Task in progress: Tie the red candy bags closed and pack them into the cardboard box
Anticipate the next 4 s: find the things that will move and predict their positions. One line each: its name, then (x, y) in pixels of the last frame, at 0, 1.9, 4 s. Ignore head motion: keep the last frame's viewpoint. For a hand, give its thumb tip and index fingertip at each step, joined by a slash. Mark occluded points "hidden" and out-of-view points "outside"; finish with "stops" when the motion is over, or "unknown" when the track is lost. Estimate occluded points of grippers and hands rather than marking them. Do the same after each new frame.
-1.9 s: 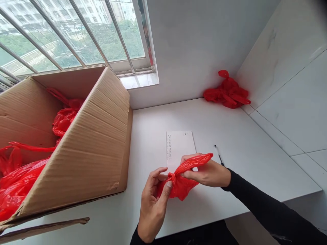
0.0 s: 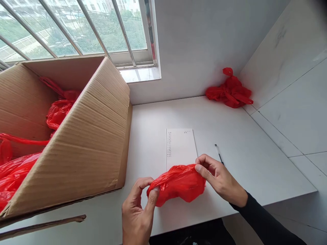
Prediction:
red plastic candy bag: (179, 184) (175, 200) (180, 196)
left hand: (156, 187)/(156, 184) (152, 200)/(147, 194) (177, 205)/(167, 187)
right hand: (196, 167)/(196, 173) (212, 207)/(194, 200) (190, 192)/(184, 190)

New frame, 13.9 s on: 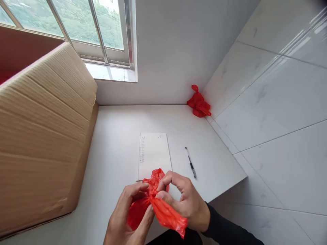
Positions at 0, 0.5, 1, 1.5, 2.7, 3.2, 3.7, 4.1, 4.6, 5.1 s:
red plastic candy bag: (149, 199) (148, 197) (153, 198) (154, 194) (155, 198) (147, 203) (147, 207) (148, 206) (151, 215) (153, 211)
left hand: (153, 203)/(149, 190) (153, 198)/(152, 196) (145, 199)/(147, 201) (140, 203)/(139, 198) (142, 219)/(123, 189) (123, 223)/(125, 209) (138, 216)/(115, 239) (121, 209)/(113, 201) (117, 238)/outside (132, 238)/(132, 235)
right hand: (158, 196)/(160, 196) (186, 165)/(183, 169) (167, 188)/(162, 175) (173, 181)/(173, 184) unknown

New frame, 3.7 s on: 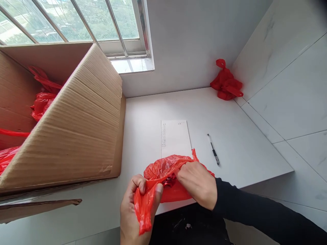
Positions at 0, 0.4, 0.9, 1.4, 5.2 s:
red plastic candy bag: (168, 180) (168, 179) (171, 185) (173, 183) (170, 187)
left hand: (159, 184)/(144, 196) (146, 177)/(140, 171) (144, 194)/(145, 210) (154, 197)/(154, 195) unknown
right hand: (191, 180)/(186, 185) (195, 184)/(190, 188) (195, 180)/(187, 180) (186, 169)/(182, 171) (183, 190)/(180, 188)

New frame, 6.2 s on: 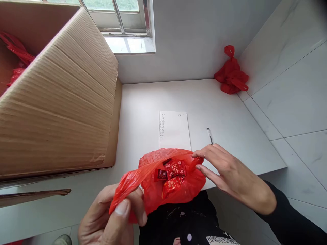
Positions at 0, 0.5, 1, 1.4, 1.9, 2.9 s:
red plastic candy bag: (170, 178) (172, 171) (168, 173) (164, 168) (165, 169) (163, 164)
left hand: (123, 199)/(136, 198) (145, 174)/(149, 177) (162, 144)/(164, 156) (156, 140)/(164, 146) (151, 158)/(164, 145) (147, 171)/(151, 181)
right hand: (202, 166)/(194, 159) (201, 170)/(195, 166) (176, 147)/(168, 146) (171, 153)/(169, 154) (166, 143)/(154, 144) (178, 134)/(183, 139)

